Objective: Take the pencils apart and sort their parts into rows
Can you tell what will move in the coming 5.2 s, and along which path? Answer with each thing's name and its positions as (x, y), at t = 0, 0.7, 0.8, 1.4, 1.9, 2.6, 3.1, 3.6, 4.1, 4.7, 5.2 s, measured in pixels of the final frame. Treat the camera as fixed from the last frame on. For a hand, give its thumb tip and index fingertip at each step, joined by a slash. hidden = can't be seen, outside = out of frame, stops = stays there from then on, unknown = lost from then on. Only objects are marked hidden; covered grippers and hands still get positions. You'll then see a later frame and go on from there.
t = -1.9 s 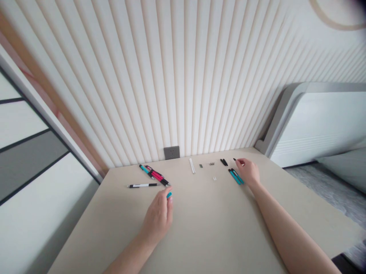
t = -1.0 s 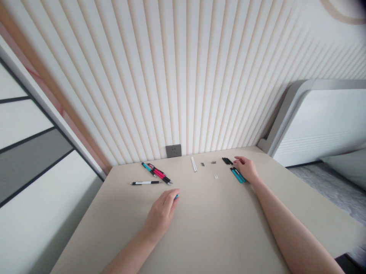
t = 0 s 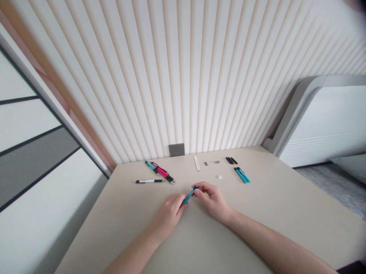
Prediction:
teal pencil barrel: (190, 196) (209, 181) (224, 173) (250, 176) (250, 174) stops
small white end cap: hidden hidden hidden hidden hidden hidden hidden (196, 188) hidden hidden (222, 176)
left hand: (186, 203)/(189, 200) (183, 201)/(188, 201) (184, 201)/(187, 202) (184, 201)/(187, 203) (184, 201)/(187, 203) (183, 201)/(187, 203) (182, 200)/(186, 199) (182, 200)/(187, 196) (165, 187)/(169, 185) (155, 184)/(157, 179) (151, 183)/(156, 178)
right hand: (195, 191)/(192, 188) (210, 173)/(207, 171) (222, 165)/(220, 164) (246, 168)/(245, 169) (248, 167)/(246, 166) (246, 164)/(243, 163) (189, 206)/(186, 203) (201, 188)/(198, 189) (230, 172)/(228, 174) (224, 177)/(225, 179) (225, 176)/(223, 171)

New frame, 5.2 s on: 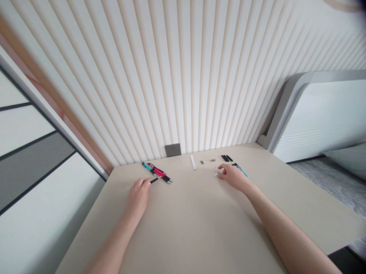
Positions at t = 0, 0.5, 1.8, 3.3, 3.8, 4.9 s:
white mechanical pencil: (149, 183) hidden (183, 196) (182, 193) (180, 192) (178, 192)
black pencil grip: (154, 180) hidden (189, 196) (189, 193) (197, 180) (193, 198)
metal pencil tip: hidden hidden (195, 195) (196, 191) (205, 176) (200, 197)
small metal spring: hidden hidden hidden hidden (191, 187) (207, 164)
left hand: (148, 184)/(153, 179) (182, 203)/(189, 199) (181, 200)/(185, 197) (181, 198)/(184, 195) (176, 196)/(179, 198) (176, 196)/(178, 200)
right hand: (220, 174)/(219, 169) (190, 197)/(188, 201) (191, 198)/(190, 196) (192, 196)/(190, 192) (200, 177)/(199, 180) (209, 166)/(208, 167)

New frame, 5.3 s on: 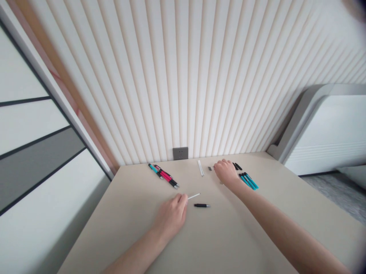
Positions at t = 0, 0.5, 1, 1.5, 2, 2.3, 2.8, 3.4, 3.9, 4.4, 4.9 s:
white mechanical pencil: (187, 199) (187, 199) (187, 199) (187, 199) (187, 198) (187, 199) (187, 199) (186, 197) (184, 197) (188, 205) (189, 210)
black pencil grip: (201, 205) (201, 205) (201, 205) (201, 205) (201, 205) (201, 205) (201, 205) (201, 205) (198, 203) (195, 201) (198, 204)
metal pencil tip: (209, 205) (209, 205) (209, 205) (209, 205) (209, 205) (209, 205) (209, 205) (209, 205) (206, 203) (203, 200) hidden
thin white lead tube: (193, 196) (194, 197) (193, 197) (193, 196) (193, 196) (193, 197) (194, 197) (193, 194) (191, 192) (195, 204) (197, 210)
left hand: (184, 202)/(185, 206) (184, 202)/(185, 206) (184, 202)/(185, 206) (184, 202)/(185, 206) (184, 202)/(185, 206) (184, 202)/(186, 206) (184, 203)/(186, 206) (183, 201)/(184, 204) (188, 201)/(187, 199) (190, 205)/(191, 204) (189, 208)/(193, 207)
right hand: (216, 167)/(217, 170) (215, 169)/(216, 172) (216, 168)/(216, 171) (217, 172)/(217, 176) (215, 167)/(208, 163) (214, 168)/(209, 166) (213, 168)/(210, 168) (208, 174)/(207, 175) (202, 204)/(197, 204) (203, 196)/(204, 209) (204, 197)/(207, 211)

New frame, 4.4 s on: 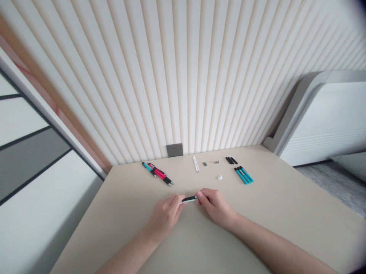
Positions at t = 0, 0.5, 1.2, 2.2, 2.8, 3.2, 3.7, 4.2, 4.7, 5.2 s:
white mechanical pencil: (182, 203) (183, 208) (182, 207) (185, 216) (180, 218) (180, 216) (179, 216) (179, 215) (180, 212) (181, 211)
metal pencil tip: (197, 197) hidden hidden hidden (197, 201) hidden hidden hidden (203, 182) (220, 161)
thin white lead tube: (189, 202) (191, 209) (189, 206) (194, 219) (189, 222) (188, 220) (188, 219) (188, 218) (188, 215) (191, 213)
left hand: (184, 204)/(185, 202) (183, 207)/(187, 205) (179, 205)/(184, 205) (187, 209)/(191, 205) (184, 208)/(182, 216) (184, 207)/(182, 214) (184, 206)/(182, 213) (184, 205)/(183, 211) (184, 204)/(185, 205) (184, 204)/(188, 201)
right hand: (197, 193)/(198, 206) (197, 195)/(202, 209) (196, 199)/(197, 207) (195, 197)/(202, 213) (195, 205)/(190, 205) (194, 202)/(193, 209) (195, 201)/(191, 207) (195, 199)/(191, 204) (206, 183)/(203, 183) (222, 162)/(220, 163)

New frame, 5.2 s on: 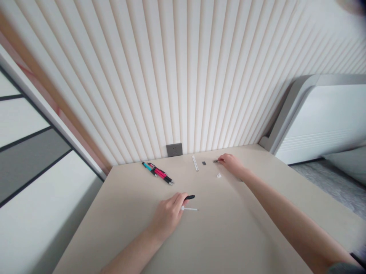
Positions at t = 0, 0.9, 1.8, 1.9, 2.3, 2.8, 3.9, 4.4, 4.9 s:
white mechanical pencil: (182, 208) (183, 208) (183, 207) (182, 206) (181, 202) (182, 201) (183, 202) (184, 201) (184, 198)
black pencil grip: (189, 197) (190, 198) (189, 197) (189, 196) (210, 166) (243, 154) (233, 159) stops
thin white lead tube: (192, 209) (191, 209) (191, 208) (192, 206) (191, 200) (191, 200) (192, 200) (192, 199) (190, 195)
right hand: (221, 161)/(218, 162) (220, 161)/(217, 161) (201, 189)/(194, 186) (196, 199)/(190, 196) (218, 169)/(214, 168) (245, 156)/(245, 157) (235, 161)/(233, 160) (233, 161)/(230, 158) (190, 200)/(187, 197)

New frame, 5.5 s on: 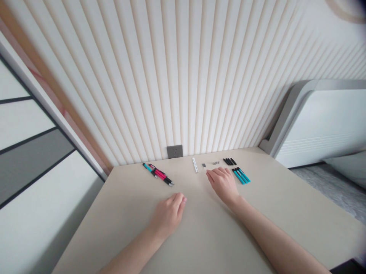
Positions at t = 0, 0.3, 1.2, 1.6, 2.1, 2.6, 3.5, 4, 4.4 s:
thin white lead tube: (199, 175) (202, 167) (197, 164) stops
small metal spring: hidden hidden (213, 158) (215, 157) (218, 156) (220, 155) (211, 154) (212, 158) (209, 158)
right hand: (208, 174)/(206, 176) (204, 179)/(204, 179) (201, 171)/(200, 174) (213, 158)/(209, 157) (223, 156)/(223, 156) (222, 154)/(224, 154) (214, 155)/(211, 155) (214, 160)/(212, 157) (208, 160)/(209, 157)

